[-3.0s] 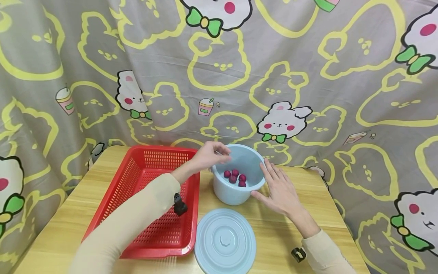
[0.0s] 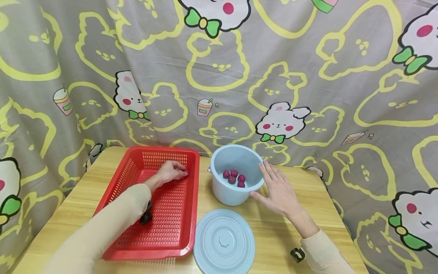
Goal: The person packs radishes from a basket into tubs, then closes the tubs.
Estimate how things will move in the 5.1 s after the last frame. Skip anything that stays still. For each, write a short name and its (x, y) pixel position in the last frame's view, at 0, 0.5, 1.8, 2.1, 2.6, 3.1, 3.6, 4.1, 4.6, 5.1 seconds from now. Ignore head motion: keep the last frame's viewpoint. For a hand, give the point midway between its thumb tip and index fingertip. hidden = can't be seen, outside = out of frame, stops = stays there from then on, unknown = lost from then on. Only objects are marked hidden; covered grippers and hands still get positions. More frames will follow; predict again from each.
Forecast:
small red radish: (185, 173) (186, 173) (193, 153) (200, 148) (218, 149) (231, 153) (239, 172) hidden hidden hidden
left hand: (186, 173) (187, 174) (192, 153) (200, 148) (218, 150) (231, 155) (234, 156) (244, 170) (245, 195) (245, 249)

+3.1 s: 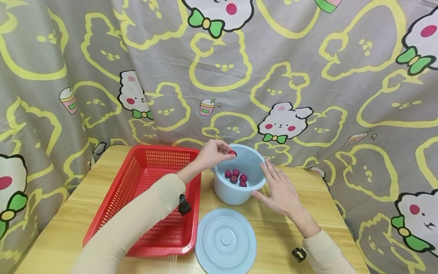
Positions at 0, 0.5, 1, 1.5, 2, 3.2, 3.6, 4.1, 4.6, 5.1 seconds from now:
small red radish: (233, 153) (241, 172) hidden hidden hidden hidden hidden hidden hidden hidden
round light blue lid: (226, 241) (226, 241) (226, 241) (226, 241) (226, 241) (226, 241) (230, 240) (236, 239) (243, 239) (255, 239)
left hand: (233, 155) (237, 155) (246, 170) (247, 194) (246, 248) (221, 259) (221, 255) (225, 256) (232, 258) (242, 260)
right hand: (258, 179) (258, 178) (259, 178) (260, 186) (265, 211) (248, 243) (249, 245) (254, 246) (262, 250) (275, 253)

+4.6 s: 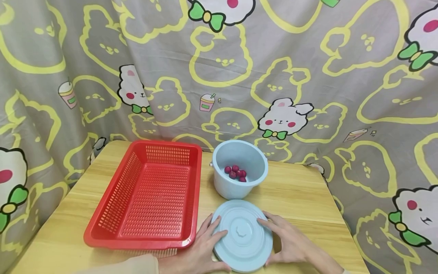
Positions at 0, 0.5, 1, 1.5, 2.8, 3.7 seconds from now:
round light blue lid: (242, 234) (254, 234) (256, 232) (256, 219) (245, 171) (241, 163)
left hand: (231, 252) (241, 254) (242, 254) (240, 240) (227, 181) (225, 171)
right hand: (261, 244) (273, 248) (280, 247) (280, 234) (265, 182) (258, 173)

